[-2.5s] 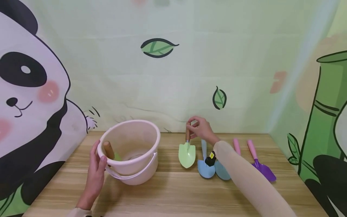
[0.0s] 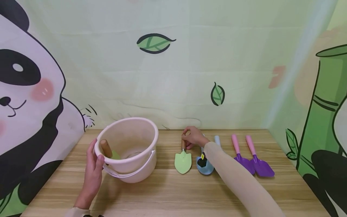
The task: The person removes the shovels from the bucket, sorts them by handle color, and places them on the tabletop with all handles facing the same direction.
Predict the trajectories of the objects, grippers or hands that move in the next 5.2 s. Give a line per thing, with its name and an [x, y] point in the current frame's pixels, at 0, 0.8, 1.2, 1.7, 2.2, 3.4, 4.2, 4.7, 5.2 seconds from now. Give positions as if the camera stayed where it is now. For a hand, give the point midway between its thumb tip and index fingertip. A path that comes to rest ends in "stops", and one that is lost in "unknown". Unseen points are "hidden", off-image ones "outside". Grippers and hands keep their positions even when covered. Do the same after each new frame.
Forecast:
right hand: [180, 134] [180, 130] [175, 122] [171, 118] [167, 113] [142, 118] [116, 130] [106, 139] [105, 145]

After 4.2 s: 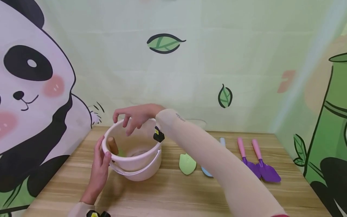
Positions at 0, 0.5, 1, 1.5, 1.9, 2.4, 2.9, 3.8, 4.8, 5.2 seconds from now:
green shovel with wooden handle: [117, 151] [117, 151] [116, 151] [116, 151] [117, 150] [124, 146] [128, 139] [137, 119] [156, 101] [165, 99]
right hand: [123, 128] [114, 137] [113, 142] [113, 143] [115, 140] [123, 130] [127, 121] [137, 100] [157, 82] [166, 78]

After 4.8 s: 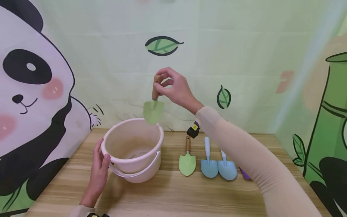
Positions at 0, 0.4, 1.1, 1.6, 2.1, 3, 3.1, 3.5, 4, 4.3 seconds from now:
green shovel with wooden handle: [155, 103] [163, 100] [173, 104] [176, 110] [176, 116] [175, 129] [175, 131] [174, 138] [173, 145] [172, 150]
right hand: [155, 83] [165, 80] [174, 85] [176, 92] [175, 98] [175, 110] [174, 111] [173, 117] [172, 124] [171, 128]

